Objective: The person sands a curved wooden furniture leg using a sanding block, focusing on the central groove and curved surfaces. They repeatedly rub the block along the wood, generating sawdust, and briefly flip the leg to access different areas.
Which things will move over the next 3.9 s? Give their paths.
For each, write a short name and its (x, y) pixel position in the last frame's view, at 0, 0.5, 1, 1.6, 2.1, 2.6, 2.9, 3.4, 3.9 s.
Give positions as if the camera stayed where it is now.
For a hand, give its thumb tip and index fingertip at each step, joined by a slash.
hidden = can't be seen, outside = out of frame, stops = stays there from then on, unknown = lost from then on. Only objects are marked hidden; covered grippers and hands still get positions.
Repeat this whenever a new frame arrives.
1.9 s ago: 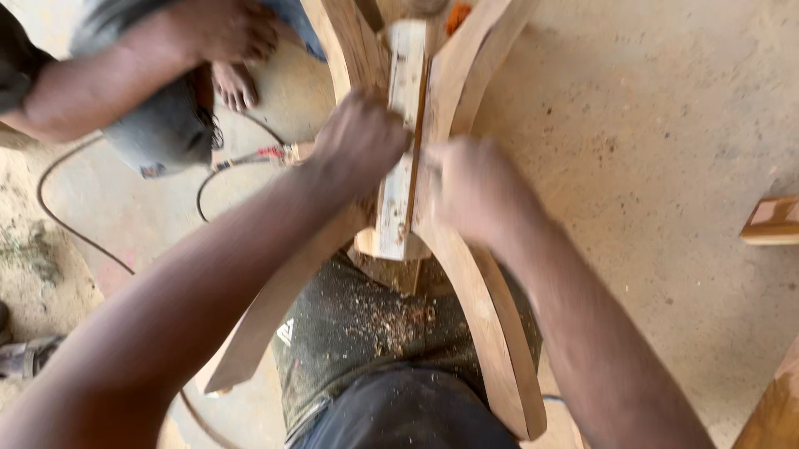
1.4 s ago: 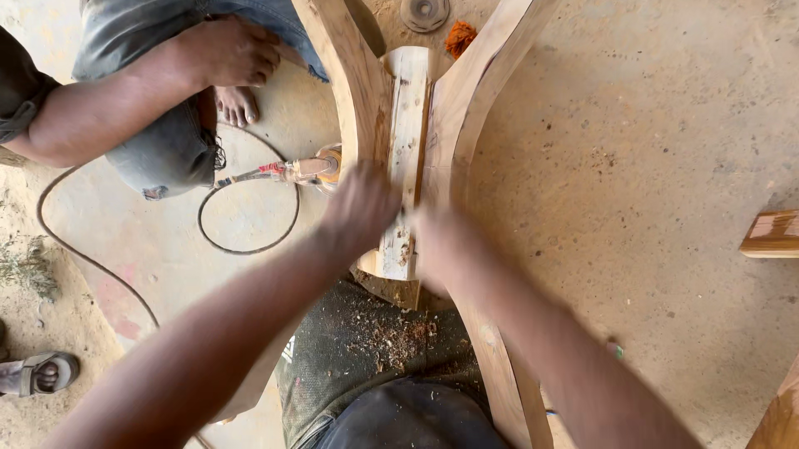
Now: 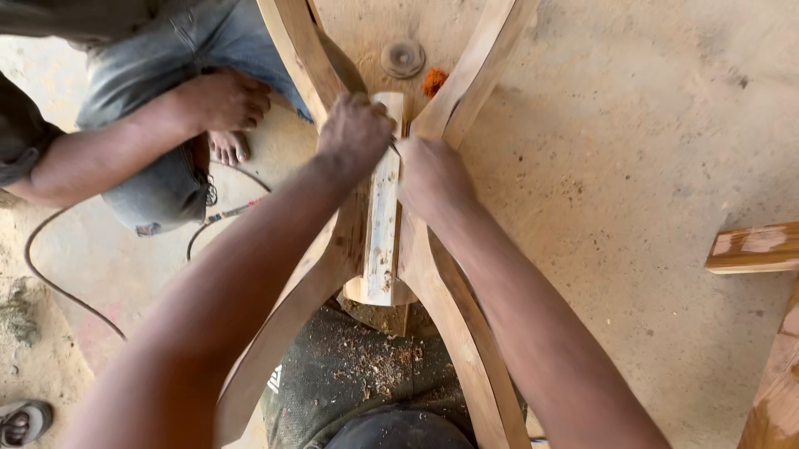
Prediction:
curved wooden table base: (385, 200) (385, 200) (385, 200) (385, 200) (388, 184) (383, 187) (382, 186) (385, 183) (389, 182)
slotted metal scraper blade: (395, 145) (382, 308) (376, 253) outside outside (133, 443) (183, 423) (195, 399) (210, 256)
left hand: (358, 151)/(368, 140) (352, 323)/(351, 315) (350, 237)/(361, 226) (366, 383)/(372, 361) (153, 361)/(161, 344) (198, 314)/(191, 305) (202, 320)/(195, 310) (220, 310)/(221, 293) (259, 306)/(253, 298)
right hand: (415, 179)/(408, 178) (418, 336)/(397, 332) (405, 275)/(399, 265) (448, 392)/(446, 348) (509, 342)/(481, 326) (495, 348)/(473, 336) (490, 346)/(477, 339) (497, 340)/(480, 333) (508, 333)/(487, 324)

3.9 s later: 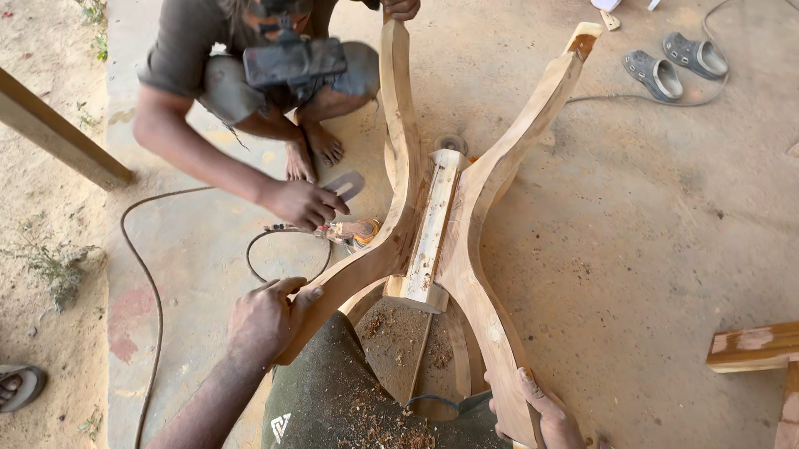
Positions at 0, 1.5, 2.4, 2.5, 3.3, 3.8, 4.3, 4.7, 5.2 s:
curved wooden table base: (432, 227) (358, 203) (390, 222) (412, 230) (406, 240) (401, 259) stops
slotted metal scraper blade: (337, 192) (337, 192) (337, 192) (337, 192) (337, 192) (337, 192) (337, 192) (278, 161) (381, 214)
left hand: (311, 292)/(302, 290) (319, 367)/(288, 303) (342, 382)/(329, 294) (353, 394)/(336, 299) (238, 352)/(272, 291) (251, 379)/(284, 327) (298, 328)/(301, 297) (294, 181)/(261, 143) (347, 169)/(356, 183)
right hand: (526, 365)/(502, 365) (385, 305)/(394, 270) (456, 346)/(451, 356) (468, 357)/(462, 362) (473, 389)/(468, 376) (473, 387)/(485, 365) (477, 379)/(484, 358) (474, 367)/(478, 342) (442, 290)/(441, 266)

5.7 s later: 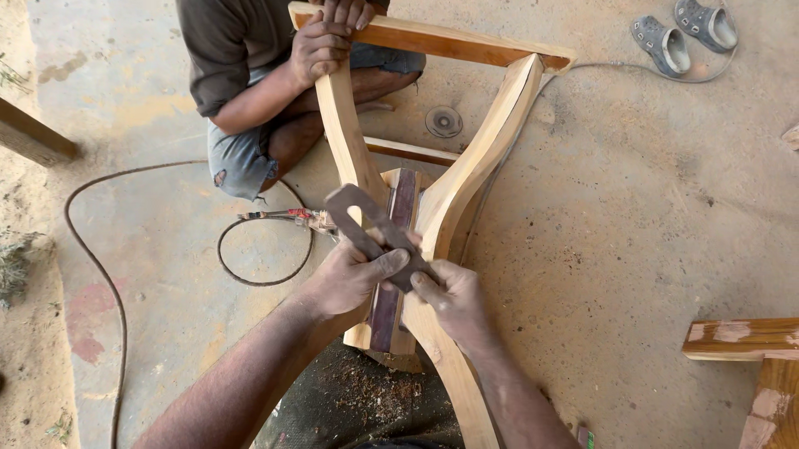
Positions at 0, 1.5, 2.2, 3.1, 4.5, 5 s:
slotted metal scraper blade: (380, 237) (410, 168) (403, 210) (400, 200) (384, 297) (418, 160)
left hand: (402, 254)/(412, 240) (403, 186)/(400, 185) (397, 238)/(387, 243) (392, 226)/(389, 216) (376, 316)/(377, 319) (405, 173)/(410, 169)
right hand: (407, 270)/(402, 270) (417, 167)/(417, 170) (398, 209)/(403, 218) (397, 210)/(398, 217) (382, 290)/(388, 295) (412, 166)/(412, 167)

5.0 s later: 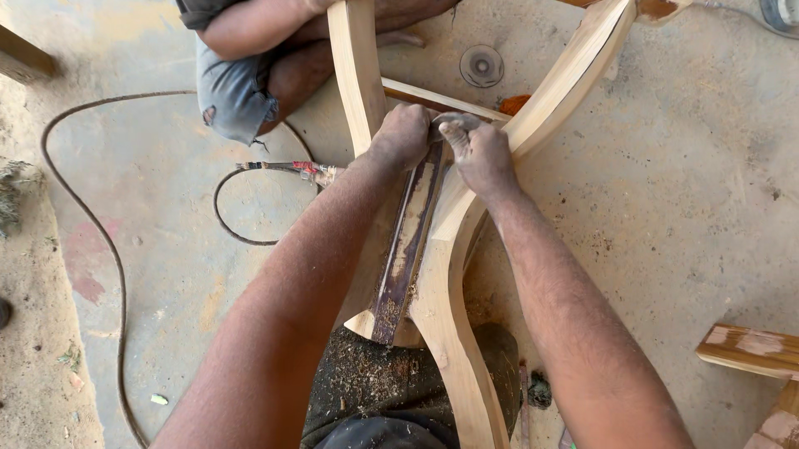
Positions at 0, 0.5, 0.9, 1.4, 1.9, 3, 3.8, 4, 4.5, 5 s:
slotted metal scraper blade: (449, 122) (456, 122) (453, 157) (439, 196) (414, 251) (418, 241) (413, 263) (398, 295) (423, 252) (401, 303)
left hand: (432, 134)/(438, 128) (426, 147)/(423, 146) (430, 158)/(435, 158) (422, 198)/(420, 205) (394, 272)/(396, 268) (392, 280)/(398, 266) (387, 274)/(396, 268) (381, 300)/(401, 277) (390, 267)/(396, 257) (394, 290)/(402, 272)
right hand: (442, 130)/(442, 128) (446, 129)/(460, 151) (449, 158)/(449, 165) (435, 200)/(428, 211) (409, 259)/(419, 271) (399, 270)/(400, 265) (394, 285)/(389, 280) (401, 299)/(400, 291) (400, 267)/(401, 266) (388, 315)/(392, 312)

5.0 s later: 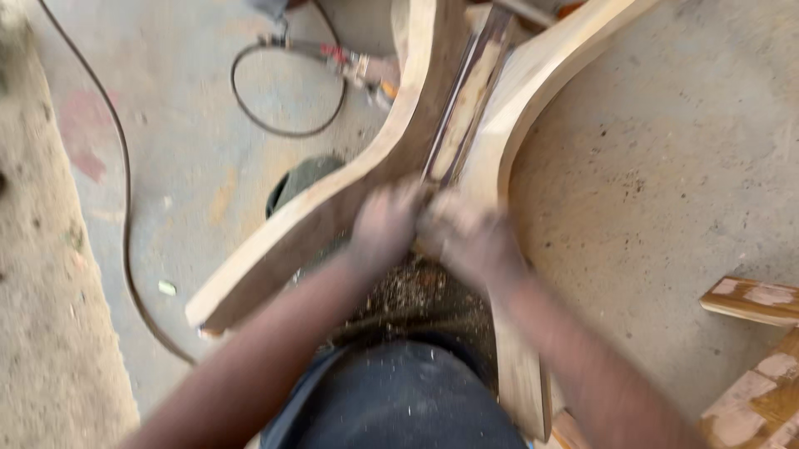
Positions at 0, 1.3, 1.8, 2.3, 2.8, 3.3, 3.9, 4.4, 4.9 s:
slotted metal scraper blade: (437, 203) (431, 216) (404, 281) (366, 261) (218, 251) (244, 224) hidden hidden (235, 232)
left hand: (427, 194)/(439, 175) (414, 209)/(433, 199) (386, 281)/(403, 259) (389, 261)/(408, 247) (221, 228)/(230, 208) (249, 208)/(264, 195) unknown
right hand: (426, 209)/(430, 209) (432, 205)/(427, 204) (416, 286)/(414, 283) (557, 229)/(548, 214) (655, 102)/(630, 113) (625, 82)/(607, 90) unknown

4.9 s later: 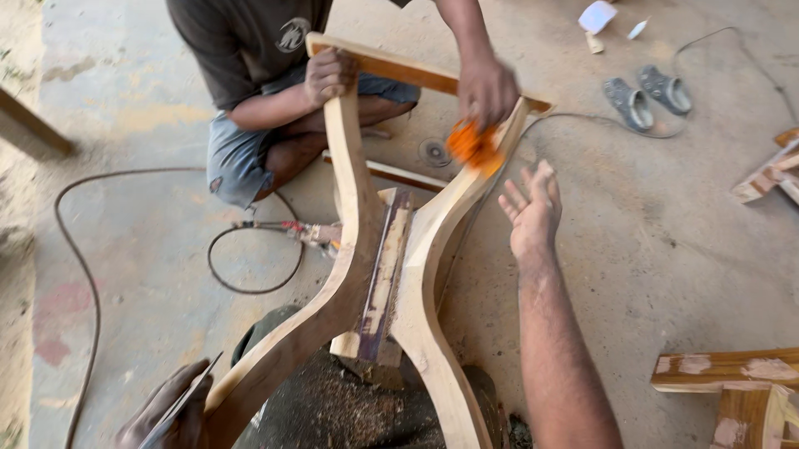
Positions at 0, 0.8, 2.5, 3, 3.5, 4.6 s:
slotted metal scraper blade: (182, 402) (203, 417) (194, 424) (203, 425) (201, 429) (211, 417)
orange polishing rag: (474, 147) (385, 228) (391, 194) (378, 247) (360, 323) (375, 254)
left hand: (200, 378)/(200, 362) (216, 395)/(215, 372) (208, 392)/(206, 368) (207, 402)/(211, 382) (200, 408)/(203, 382) (209, 409)/(207, 384)
right hand: (529, 187)/(529, 180) (395, 217)/(394, 232) (404, 208)/(405, 210) (388, 253)/(389, 261) (392, 323)/(385, 309) (380, 260)/(386, 277)

